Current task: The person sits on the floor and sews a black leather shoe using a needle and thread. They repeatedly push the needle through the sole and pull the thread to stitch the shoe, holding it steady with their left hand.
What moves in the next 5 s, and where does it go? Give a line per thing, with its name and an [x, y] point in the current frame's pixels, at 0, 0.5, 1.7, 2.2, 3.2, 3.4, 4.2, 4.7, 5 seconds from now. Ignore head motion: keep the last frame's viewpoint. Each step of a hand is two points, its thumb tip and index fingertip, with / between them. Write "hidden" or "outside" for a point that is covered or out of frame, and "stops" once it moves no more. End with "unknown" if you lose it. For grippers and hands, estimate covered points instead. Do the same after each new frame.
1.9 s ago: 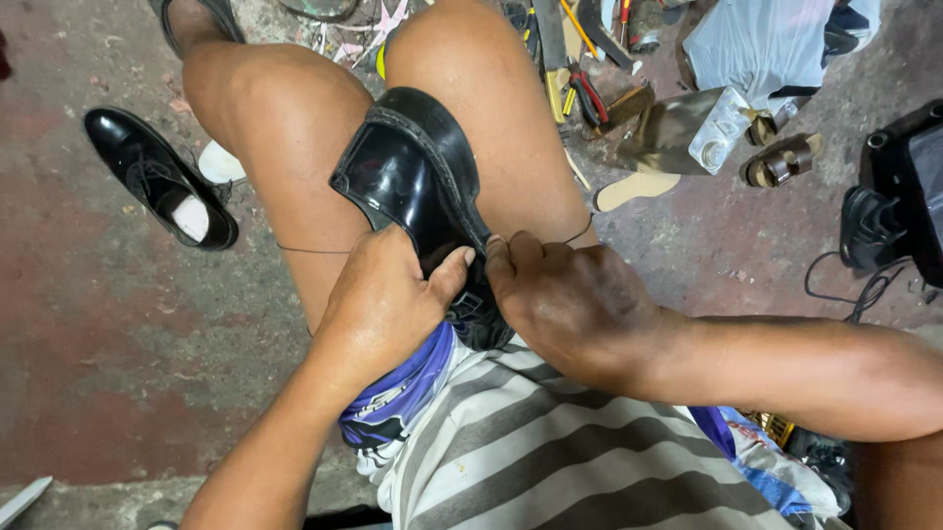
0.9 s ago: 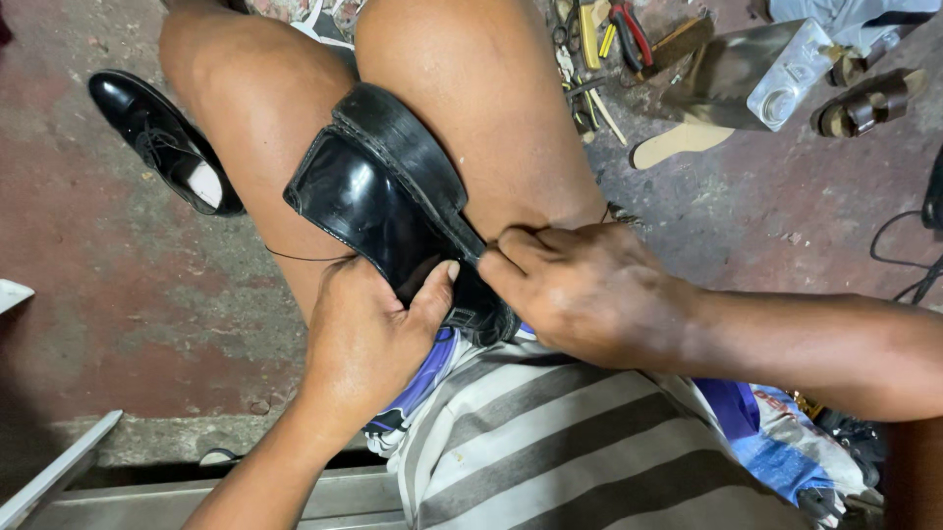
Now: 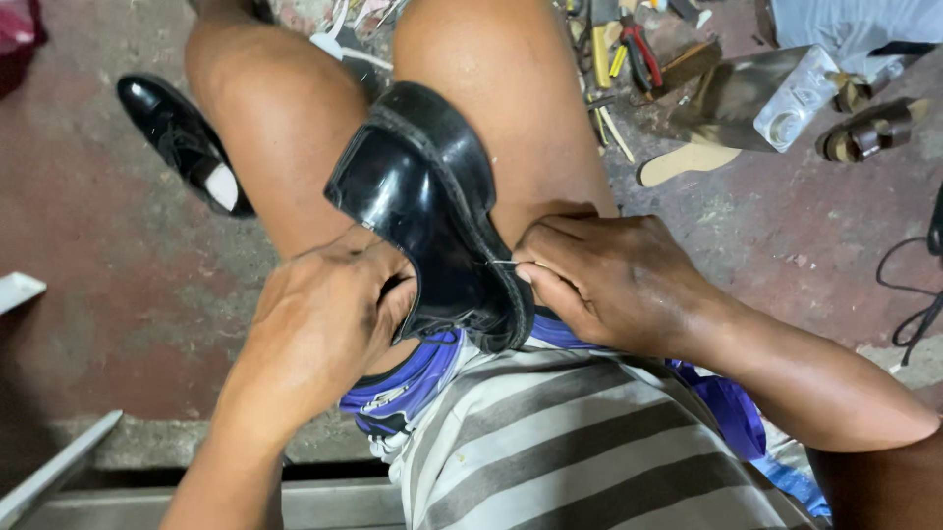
black leather shoe: [430, 221] [432, 216] [423, 214] [440, 211] [425, 184] [424, 187] [430, 184] [461, 196] [429, 212]
wooden-handled sewing awl: [513, 264] [513, 261] [510, 252] [592, 252] [556, 270] [644, 205] [586, 244] [548, 270] [568, 283]
black sewing thread: hidden hidden hidden [543, 253] [485, 281] [523, 250] [502, 283] [510, 263] [515, 251]
left hand: [408, 280]/[398, 267] [381, 255]/[385, 272] [397, 269]/[401, 257] [456, 293]/[435, 277] [537, 301]/[515, 143] [537, 308]/[477, 138] [540, 295]/[500, 146] [430, 287]/[424, 216] [374, 269]/[376, 248]
right hand: [527, 273]/[540, 266] [523, 278]/[538, 267] [523, 275]/[581, 248] [593, 274]/[658, 247] [530, 290]/[536, 268] [605, 181]/[633, 178] [748, 82]/[780, 47] [570, 263]/[547, 224] [545, 329]/[529, 239]

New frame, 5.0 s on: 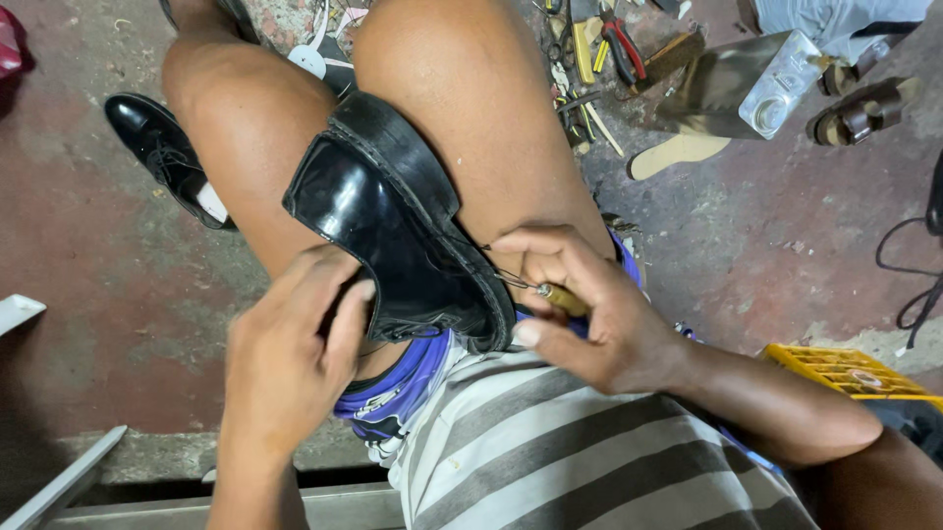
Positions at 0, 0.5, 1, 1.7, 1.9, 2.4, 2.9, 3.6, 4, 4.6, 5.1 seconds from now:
black leather shoe: [401, 228] [408, 221] [402, 225] [410, 228] [411, 226] [409, 223] [408, 223] [403, 232] [406, 231] [392, 254] [389, 347]
wooden-handled sewing awl: [545, 291] [521, 282] [516, 290] [485, 221] [496, 208] [522, 233] [548, 259] hidden hidden [612, 274] [543, 309]
black sewing thread: [498, 261] [313, 271] [276, 245] [278, 250] [280, 248] [520, 271] [522, 268] [291, 253] [302, 295] [526, 266] [494, 296]
left hand: [353, 284]/[354, 263] [210, 249]/[182, 321] [384, 289]/[373, 268] [381, 293]/[368, 292] [382, 286]/[371, 291] [376, 291]/[366, 297] [389, 295]/[370, 305] [401, 312]/[392, 316] [236, 296]/[225, 279] [400, 287]/[382, 308] [379, 368]/[387, 361]
right hand: [523, 338]/[506, 249] [458, 312]/[475, 221] [494, 335]/[516, 197] [474, 233]/[481, 208] [493, 227]/[499, 223] [566, 247]/[567, 246] [549, 275]/[567, 261] [462, 291]/[479, 283] [528, 252]/[523, 270] [573, 288]/[587, 284] [521, 363]/[524, 320]

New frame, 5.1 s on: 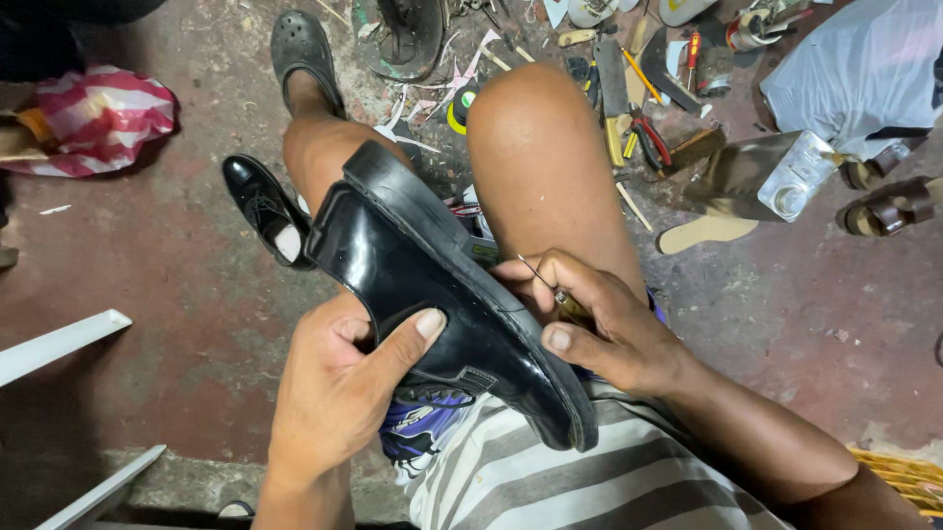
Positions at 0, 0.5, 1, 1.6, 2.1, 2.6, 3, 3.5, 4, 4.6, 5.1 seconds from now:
black leather shoe: [446, 302] [453, 313] [471, 331] [462, 325] [466, 333] [468, 333] [460, 322] [469, 313] [512, 312] [502, 311] [497, 321]
black sewing thread: [523, 287] [523, 304] [536, 304] [549, 290] [548, 296] [526, 296] [515, 290] [444, 300] [372, 309] stops
left hand: [433, 327]/[438, 327] [429, 320]/[435, 321] [435, 326]/[442, 329] [437, 342]/[445, 339] [455, 341]/[451, 341] [453, 339]/[454, 332] [459, 340]/[455, 328] [489, 365]/[469, 335] [582, 391]/[554, 367] [586, 390]/[579, 372] [584, 382]/[561, 365]
right hand: [543, 334]/[545, 315] [536, 327]/[545, 324] [544, 318]/[541, 322] [548, 337]/[506, 285] [549, 345]/[507, 287] [546, 335]/[501, 294] [540, 329]/[507, 302] [548, 317]/[517, 292] [567, 314]/[521, 333] [553, 337]/[515, 356] [550, 347]/[519, 363]

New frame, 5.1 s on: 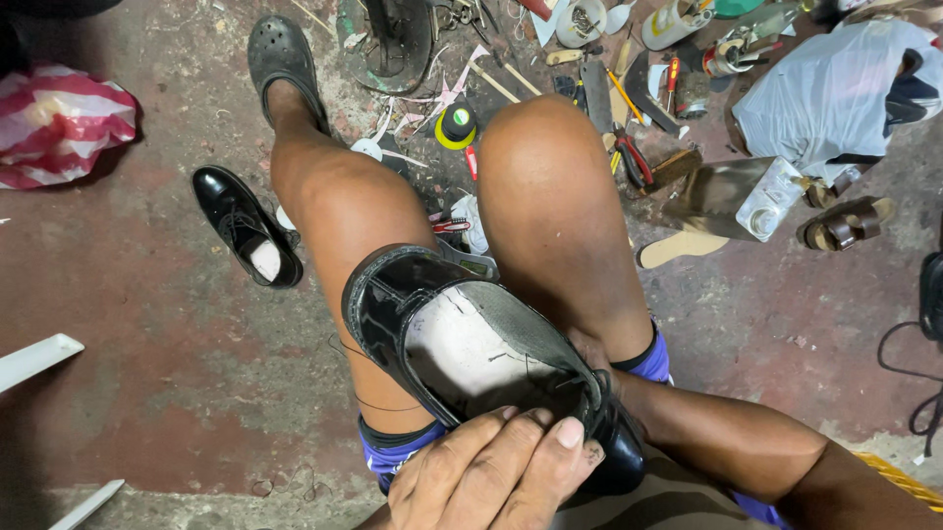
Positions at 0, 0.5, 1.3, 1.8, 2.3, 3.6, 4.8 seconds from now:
black leather shoe: [486, 361] [483, 370] [465, 414] [477, 370] [514, 353] [479, 384] [516, 361]
black sewing thread: [368, 383] [368, 383] hidden hidden hidden [412, 378] [512, 381]
left hand: [586, 435]/[567, 426] [589, 444]/[587, 441] [570, 504]/[605, 497] [515, 487]/[534, 500] [383, 359]/[383, 267] [353, 328]/[367, 280] [397, 357]/[383, 303]
right hand: [535, 377]/[504, 394] [537, 377]/[514, 390] [520, 357]/[477, 372] [532, 359]/[487, 376] [514, 375]/[475, 409] [555, 360]/[508, 346] [536, 394]/[474, 401]

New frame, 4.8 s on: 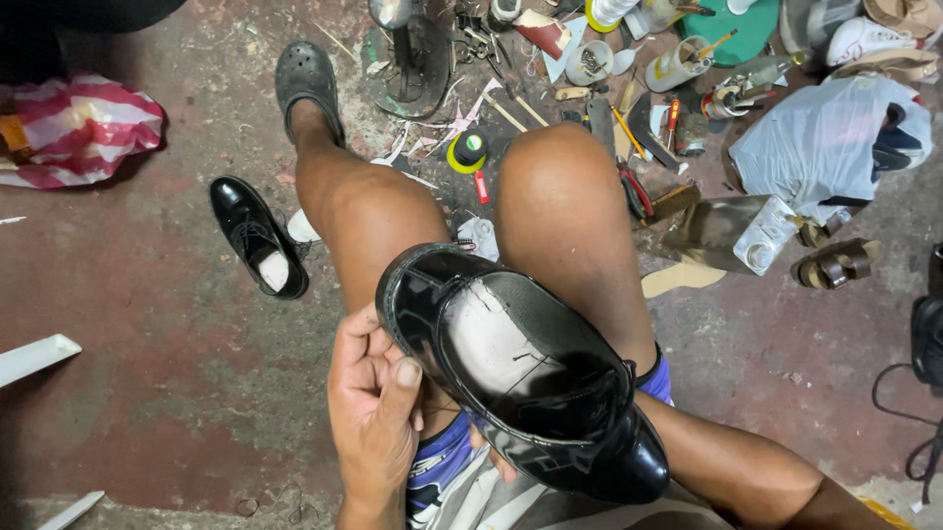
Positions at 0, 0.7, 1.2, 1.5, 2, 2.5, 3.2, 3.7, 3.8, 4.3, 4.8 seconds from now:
black leather shoe: [519, 371] [511, 375] [490, 375] [470, 342] [449, 353] [456, 349] [474, 338] [480, 337] stops
wooden-handled sewing awl: hidden hidden hidden [559, 348] [547, 358] [536, 356] [667, 406] hidden hidden hidden hidden
black sewing thread: [519, 386] [513, 404] [508, 395] [549, 334] [555, 333] [526, 323] [582, 298] stops
left hand: [408, 358]/[394, 306] [409, 372]/[394, 318] [395, 365]/[379, 307] [351, 373]/[339, 342] [459, 378]/[432, 347] [456, 356]/[442, 339] [477, 339]/[452, 331] [493, 337]/[450, 360] [497, 336]/[455, 357] [499, 339]/[462, 352] [489, 341]/[471, 342]
right hand: [536, 406]/[473, 413] [536, 389]/[475, 407] [563, 357]/[508, 368] [564, 381]/[517, 342] [522, 400]/[492, 321] [527, 382]/[495, 321] [629, 369]/[599, 336] [580, 403]/[546, 343] [590, 410]/[555, 349] [580, 390]/[552, 355] [588, 357]/[549, 337]

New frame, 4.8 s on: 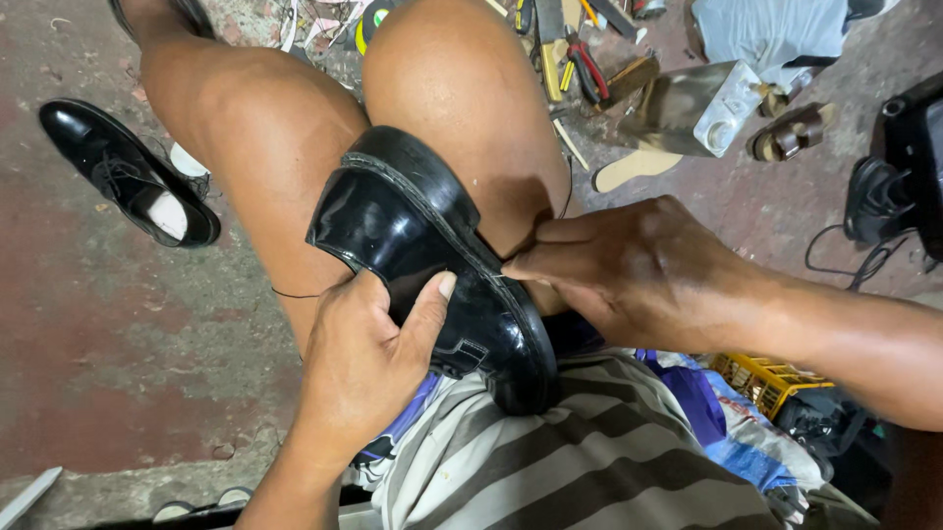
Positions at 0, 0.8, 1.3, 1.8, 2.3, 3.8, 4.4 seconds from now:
black leather shoe: [436, 269] [430, 250] [438, 248] [439, 246] [430, 254] [463, 214] [444, 231]
wooden-handled sewing awl: hidden hidden [512, 256] [504, 252] [498, 259] [578, 237] [604, 269]
black sewing thread: [567, 196] [567, 196] [565, 178] [559, 174] [554, 189] [535, 219] [535, 285]
left hand: [447, 281]/[427, 282] [460, 279]/[444, 281] [373, 282]/[363, 306] [394, 268]/[384, 284] [431, 285]/[424, 283] [532, 268]/[539, 231] [503, 300]/[555, 206]
right hand: [567, 284]/[521, 266] [515, 285]/[513, 265] [533, 267]/[525, 252] [532, 269]/[523, 253] [547, 281]/[517, 259] [564, 275]/[569, 237] [571, 285]/[566, 279]

